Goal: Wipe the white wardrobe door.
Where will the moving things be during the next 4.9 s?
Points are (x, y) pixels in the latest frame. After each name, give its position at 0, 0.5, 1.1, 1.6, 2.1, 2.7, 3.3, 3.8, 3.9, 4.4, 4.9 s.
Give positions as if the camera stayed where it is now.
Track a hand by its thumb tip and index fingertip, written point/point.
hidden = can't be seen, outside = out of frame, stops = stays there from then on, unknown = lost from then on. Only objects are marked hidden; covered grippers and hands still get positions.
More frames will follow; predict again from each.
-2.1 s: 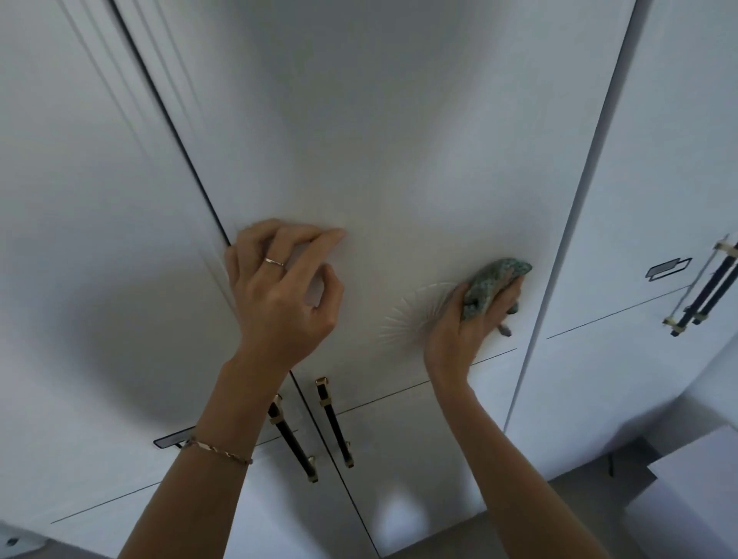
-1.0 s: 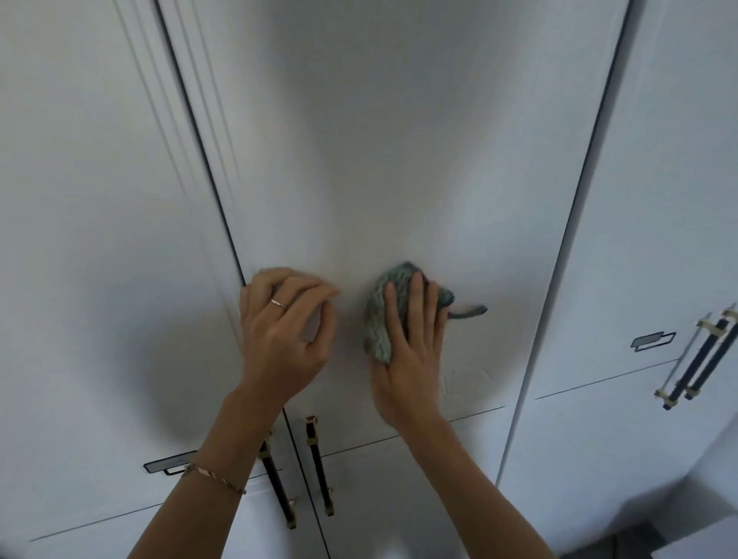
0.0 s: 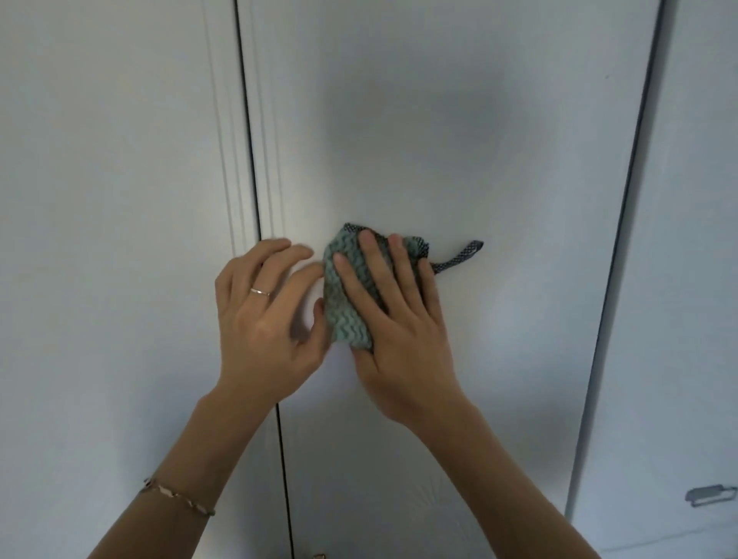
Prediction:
green patterned cleaning cloth: (367, 279) (530, 136) (508, 274) (397, 418) (479, 391) (380, 539) (529, 438) (441, 523) (492, 503) (402, 535) (383, 416)
left hand: (316, 295)/(311, 268) (318, 292)/(315, 285) (315, 299)/(310, 265) (297, 386)/(309, 349) (304, 407)/(312, 372) stops
right hand: (351, 313)/(347, 252) (490, 162)/(522, 107) (483, 311)/(497, 246) (372, 448)/(385, 385) (451, 408)/(481, 362) outside/(367, 502) (493, 436)/(552, 432) (413, 528)/(452, 497) (466, 495)/(519, 484) (368, 539)/(416, 507) (365, 448)/(372, 387)

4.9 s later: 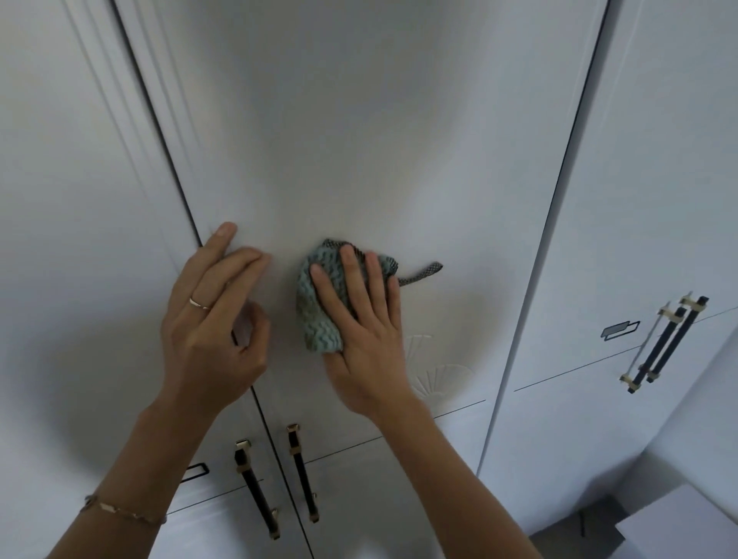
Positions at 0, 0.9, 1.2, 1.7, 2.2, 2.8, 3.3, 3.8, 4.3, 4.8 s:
green patterned cleaning cloth: (339, 290) (359, 321) (475, 271) (316, 251) (269, 28) outside outside outside outside outside
left hand: (247, 291)/(251, 251) (249, 294)/(255, 253) (245, 294)/(253, 253) (229, 264)/(216, 212) (204, 165)/(160, 89) (196, 130)/(156, 62) (186, 83)/(158, 14) (198, 80)/(165, 31) (197, 98)/(159, 19) (204, 97)/(167, 17)
right hand: (323, 324)/(324, 262) (338, 353)/(344, 293) (445, 279)/(507, 251) (301, 287)/(291, 223) (246, 91)/outside outside outside (368, 17)/outside outside outside

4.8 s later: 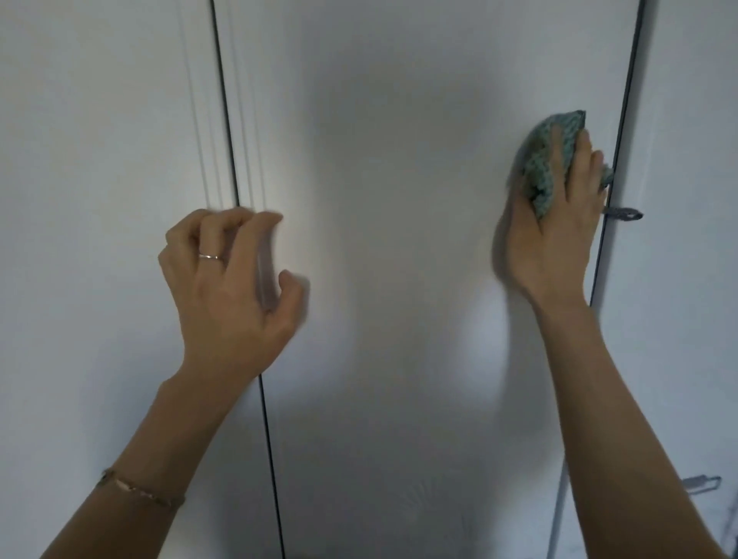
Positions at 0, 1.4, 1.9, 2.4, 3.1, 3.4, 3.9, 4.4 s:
green patterned cleaning cloth: (559, 161) (529, 382) outside (675, 301) outside outside outside (668, 395)
left hand: (285, 268)/(270, 220) (464, 395)/(467, 360) (612, 344)/(588, 310) (626, 329)/(611, 288) (638, 266)/(636, 228) (659, 281)/(665, 249) (683, 313)/(673, 297) (659, 323)/(658, 306)
right hand: (525, 188)/(569, 130) (507, 404)/(534, 353) outside/(735, 355) (648, 323)/(674, 273) outside outside outside (644, 413)/(662, 369)

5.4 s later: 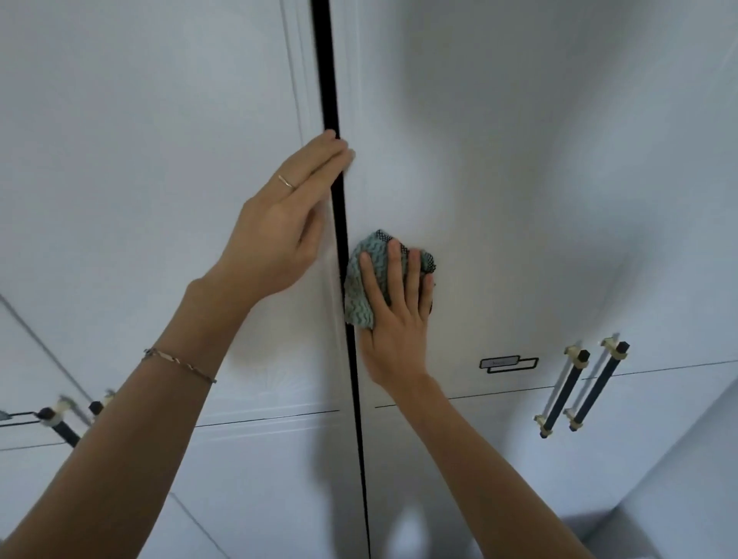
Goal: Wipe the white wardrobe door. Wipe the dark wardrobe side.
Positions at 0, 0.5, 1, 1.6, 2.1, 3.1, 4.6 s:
green patterned cleaning cloth: (383, 274) (311, 332) outside outside outside outside outside
left hand: (310, 196)/(336, 149) (264, 314)/(271, 291) outside outside outside outside outside
right hand: (366, 305)/(370, 251) (308, 333)/(308, 293) (3, 377)/outside outside outside outside outside

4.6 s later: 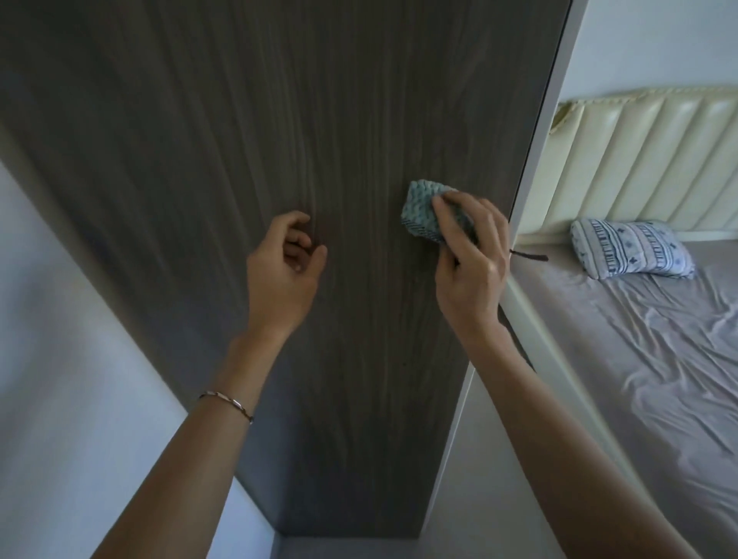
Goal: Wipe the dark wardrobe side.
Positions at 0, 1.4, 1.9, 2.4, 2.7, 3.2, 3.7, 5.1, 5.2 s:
green patterned cleaning cloth: (438, 212) (452, 89) (454, 33) (388, 197) outside (354, 137) (434, 68) outside outside
left hand: (324, 248)/(312, 222) (284, 137)/(265, 99) (223, 42)/outside (238, 37)/outside (237, 38)/outside (237, 38)/outside (232, 38)/outside (242, 44)/outside (243, 44)/outside
right hand: (459, 229)/(447, 199) (452, 110)/(436, 72) (450, 57)/(428, 3) (376, 216)/(356, 186) outside (360, 159)/(324, 119) (414, 104)/(415, 41) outside (428, 39)/outside

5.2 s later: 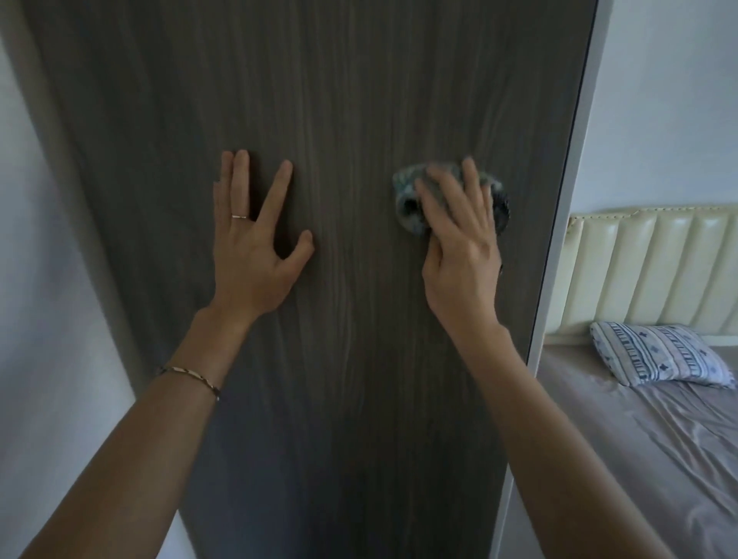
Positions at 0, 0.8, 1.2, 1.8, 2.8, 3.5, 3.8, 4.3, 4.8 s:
green patterned cleaning cloth: (447, 198) (465, 277) (431, 487) (411, 511) (422, 533) (429, 481) (441, 532) (443, 409) (450, 542)
left hand: (307, 225)/(279, 164) (331, 303)/(320, 267) (329, 374)/(311, 340) (321, 386)/(305, 350) (326, 388)/(309, 348) (342, 442)/(330, 409) (340, 442)/(328, 410) (339, 443)/(328, 409) (335, 447)/(326, 409)
right hand: (449, 225)/(433, 181) (463, 299)/(448, 262) (437, 503)/(410, 477) (407, 516)/(384, 505) (416, 554)/(399, 544) (436, 489)/(410, 476) (439, 538)/(424, 532) (452, 419)/(429, 401) (454, 543)/(436, 531)

